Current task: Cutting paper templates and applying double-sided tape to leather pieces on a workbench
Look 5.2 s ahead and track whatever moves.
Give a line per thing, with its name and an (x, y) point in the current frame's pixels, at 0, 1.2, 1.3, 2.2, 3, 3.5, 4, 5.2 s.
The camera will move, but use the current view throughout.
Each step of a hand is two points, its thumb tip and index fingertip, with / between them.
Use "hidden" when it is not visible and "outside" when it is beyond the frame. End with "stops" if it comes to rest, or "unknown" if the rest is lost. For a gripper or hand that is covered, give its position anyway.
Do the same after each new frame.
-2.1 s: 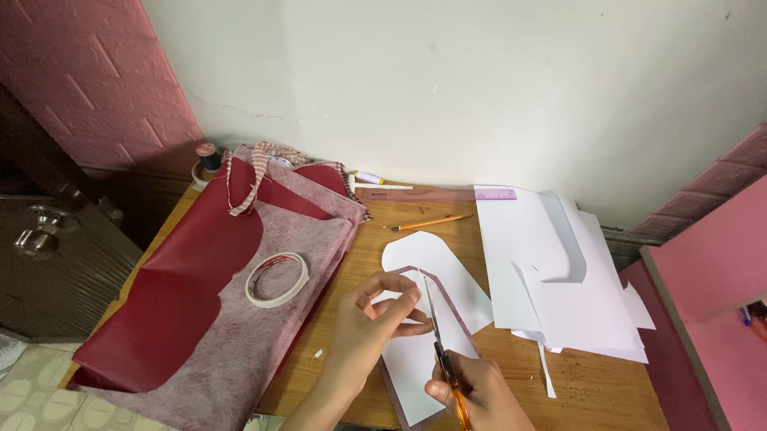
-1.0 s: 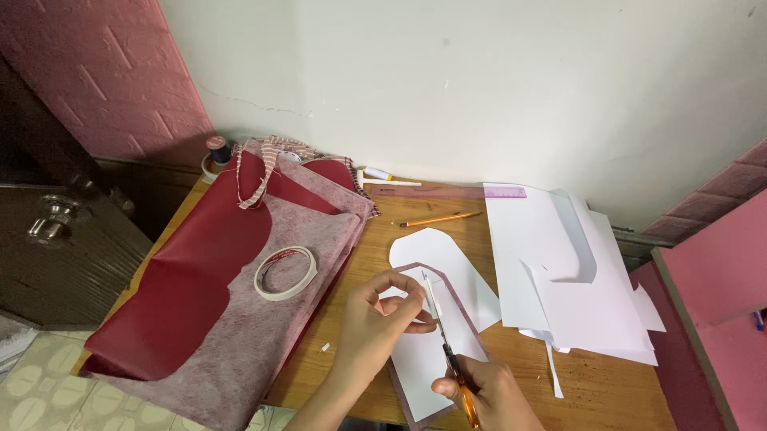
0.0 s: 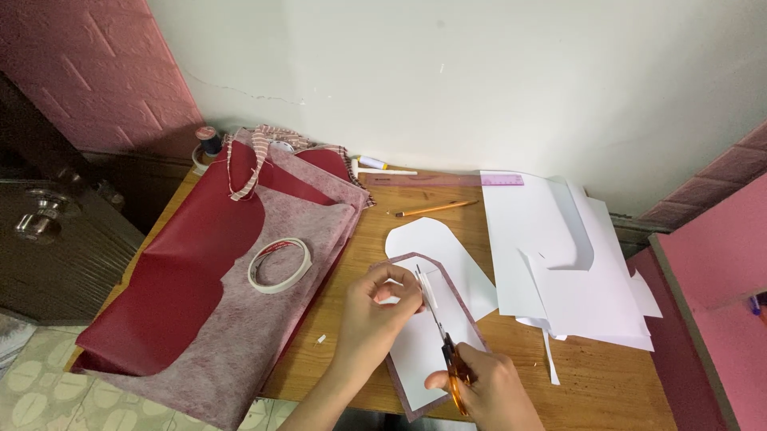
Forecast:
orange-handled scissors: (446, 341) (536, 267) stops
white paper template with fold line: (429, 339) (429, 339) (429, 339) (435, 328) (471, 298) (474, 322) (443, 358) (439, 358)
small cut pink leather piece: (460, 303) (460, 303) (460, 303) (383, 348) (397, 238) (380, 219) stops
narrow white tape strip: (424, 291) (452, 341) (460, 331) hidden hidden (550, 266) (394, 262) (393, 316)
narrow white tape strip: (431, 295) (522, 233) stops
left hand: (419, 293)/(416, 295) (431, 360)/(450, 344) (429, 349)/(440, 322) (408, 313)/(374, 272) (382, 209)/(382, 204) (408, 285)/(411, 300) (412, 349)/(384, 362) (415, 350)/(403, 334)
right hand: (450, 377)/(468, 383) (466, 357)/(460, 350) (474, 349)/(468, 341) (456, 371)/(472, 325) (527, 338)/(567, 312) (544, 305)/(561, 284) (421, 276)/(405, 258) (400, 306)/(404, 320)

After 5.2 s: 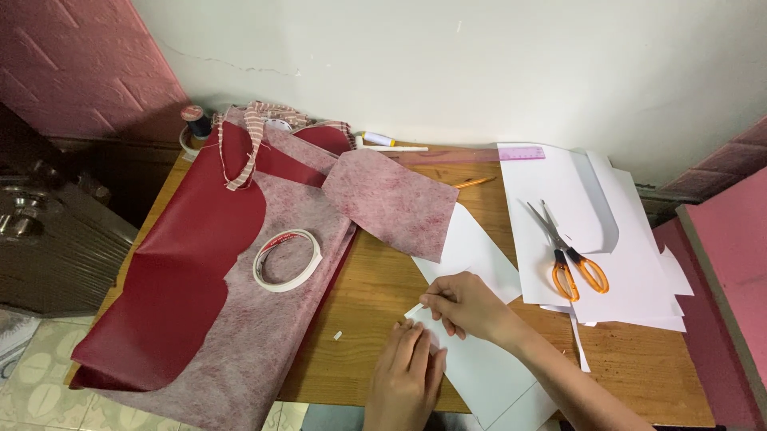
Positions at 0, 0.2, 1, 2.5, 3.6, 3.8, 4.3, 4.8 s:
left hand: (442, 348)/(428, 332) (442, 348)/(428, 331) (441, 348)/(428, 332) (440, 347)/(430, 347) (440, 350)/(427, 341) (436, 353)/(425, 350) (447, 356)/(424, 322) (440, 338)/(412, 293)
right hand: (421, 300)/(427, 313) (421, 300)/(426, 315) (417, 306)/(425, 316) (415, 308)/(426, 318) (414, 309)/(431, 298) (417, 309)/(445, 290) (425, 305)/(445, 295) (603, 271)/(584, 286)

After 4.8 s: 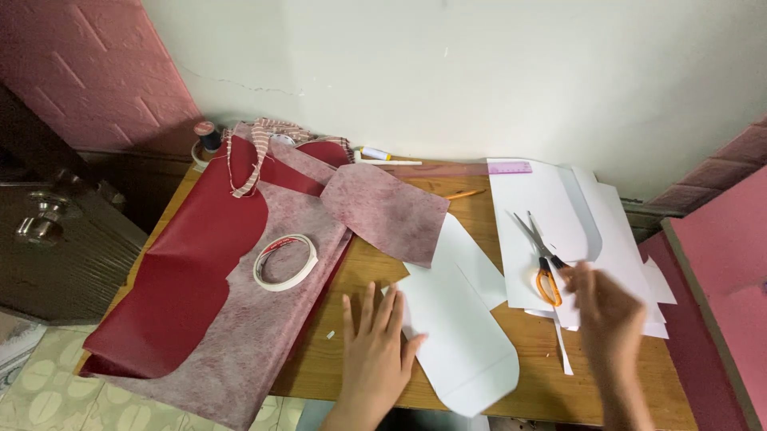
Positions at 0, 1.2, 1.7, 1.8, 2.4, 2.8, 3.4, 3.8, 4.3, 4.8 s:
narrow white tape strip: (533, 223) (541, 198) (453, 269) (440, 291) (456, 350) (468, 259) (421, 273) (416, 268) stops
left hand: (427, 335)/(401, 292) (435, 335)/(419, 293) (430, 339)/(422, 299) (430, 322)/(418, 286) (452, 356)/(454, 355) (420, 325)/(408, 288) (441, 339)/(426, 308) stops
right hand: (577, 270)/(560, 285) (547, 213)/(545, 215) (463, 281)/(463, 279) (455, 301)/(455, 299) (473, 356)/(468, 347) (489, 265)/(487, 280) (437, 275)/(440, 289) stops

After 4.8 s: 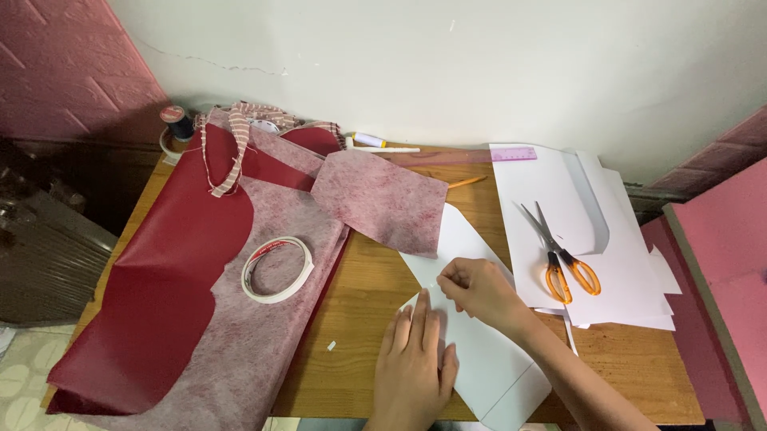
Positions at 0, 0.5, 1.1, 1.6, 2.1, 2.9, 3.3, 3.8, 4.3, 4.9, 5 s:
orange-handled scissors: (555, 249) (555, 249) (555, 249) (555, 249) (555, 249) (555, 249) (555, 249) (565, 255) (507, 340) (470, 341) (468, 339)
roll of double-sided tape: (277, 269) (277, 269) (277, 269) (277, 269) (337, 286) (409, 348) (374, 344) (358, 344) (405, 336) (435, 359) (435, 360)
narrow white tape strip: (431, 286) (426, 286) (446, 319) (472, 361) (472, 361) hidden hidden hidden hidden hidden hidden
narrow white tape strip: hidden hidden hidden hidden hidden (436, 350) (401, 302) (383, 282) (434, 271) (476, 295) (474, 291)
left hand: (451, 346)/(437, 311) (451, 347)/(437, 312) (460, 334)/(436, 290) (318, 309)/(291, 271) (332, 346)/(337, 327) (431, 375)/(430, 343) (388, 356)/(387, 332) (375, 335)/(374, 320) (425, 310)/(428, 312) (461, 332)/(455, 343) (460, 331)/(454, 341)
right hand: (440, 280)/(444, 293) (429, 287)/(447, 290) (476, 289)/(474, 303) (529, 365)/(495, 378) (493, 344)/(466, 331) (501, 390)/(496, 380) (573, 282)/(591, 256) (568, 284)/(585, 284) (512, 376)/(500, 372) (453, 383)/(500, 385) (453, 380)/(505, 385)

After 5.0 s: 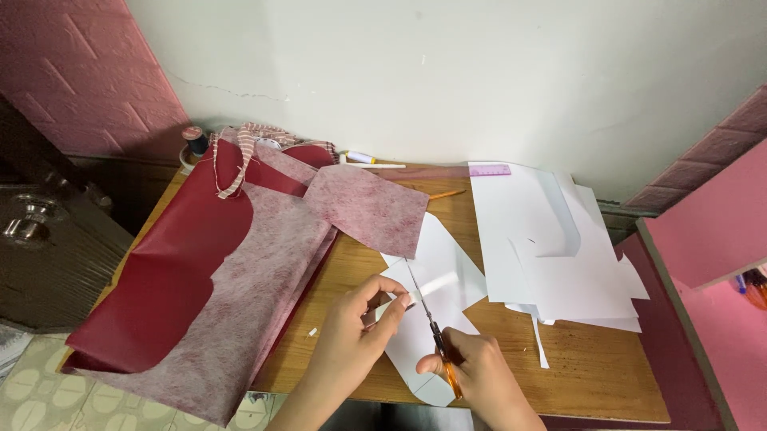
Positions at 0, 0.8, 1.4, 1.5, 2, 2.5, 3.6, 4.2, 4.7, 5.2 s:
orange-handled scissors: (434, 327) (466, 310) (442, 323) (437, 326) (452, 330) (439, 331) stops
roll of double-sided tape: (380, 316) (275, 248) (271, 253) stops
narrow white tape strip: (439, 283) (441, 284) (414, 302) (417, 296) (422, 261) (432, 275) (428, 276) (425, 278) stops
left hand: (407, 299)/(405, 310) (309, 262)/(302, 247) (411, 301)/(403, 304) (413, 297)/(405, 301) (419, 272)/(413, 263) (426, 284)/(409, 241) (418, 283)/(405, 247) (414, 274)/(409, 283) (413, 274)/(411, 281) (407, 278)/(408, 285)
right hand: (416, 362)/(463, 366) (488, 334)/(493, 300) (459, 319)/(470, 305) (452, 330)/(462, 306) (444, 364)/(441, 377) (426, 358)/(433, 370) (421, 357)/(454, 373) (419, 362)/(462, 377) (421, 361)/(445, 381) (414, 361)/(463, 373)

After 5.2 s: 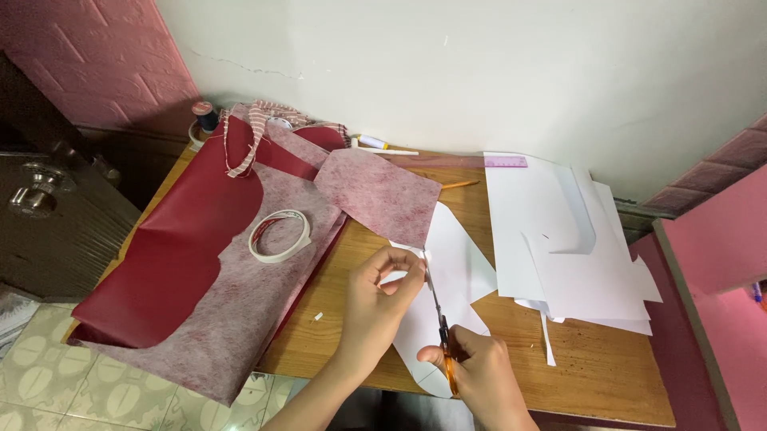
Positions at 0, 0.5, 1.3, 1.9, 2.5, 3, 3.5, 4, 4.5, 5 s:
orange-handled scissors: (442, 322) (462, 314) (531, 249) stops
white paper template with fold line: (422, 326) (422, 326) (422, 326) (422, 326) (417, 319) (445, 326) stops
narrow white tape strip: (429, 269) (438, 283) (451, 305) (435, 304) (422, 302) (470, 314) (398, 284) (388, 283) stops
narrow white tape strip: (423, 266) (417, 272) (434, 294) (402, 298) (343, 285) (346, 317) (391, 342) (367, 315) stops
left hand: (419, 268)/(420, 275) (411, 263)/(407, 271) (402, 278)/(421, 294) (386, 291)/(395, 300) (365, 288)/(343, 288) (369, 314)/(365, 299) (421, 358)/(404, 320) (391, 316)/(376, 298) stops
right hand: (420, 351)/(469, 365) (443, 344)/(468, 361) (522, 278)/(519, 262) (466, 327)/(460, 326) (411, 397)/(426, 324) (509, 358)/(476, 340) (450, 263)/(413, 287) (427, 247)/(402, 282) stops

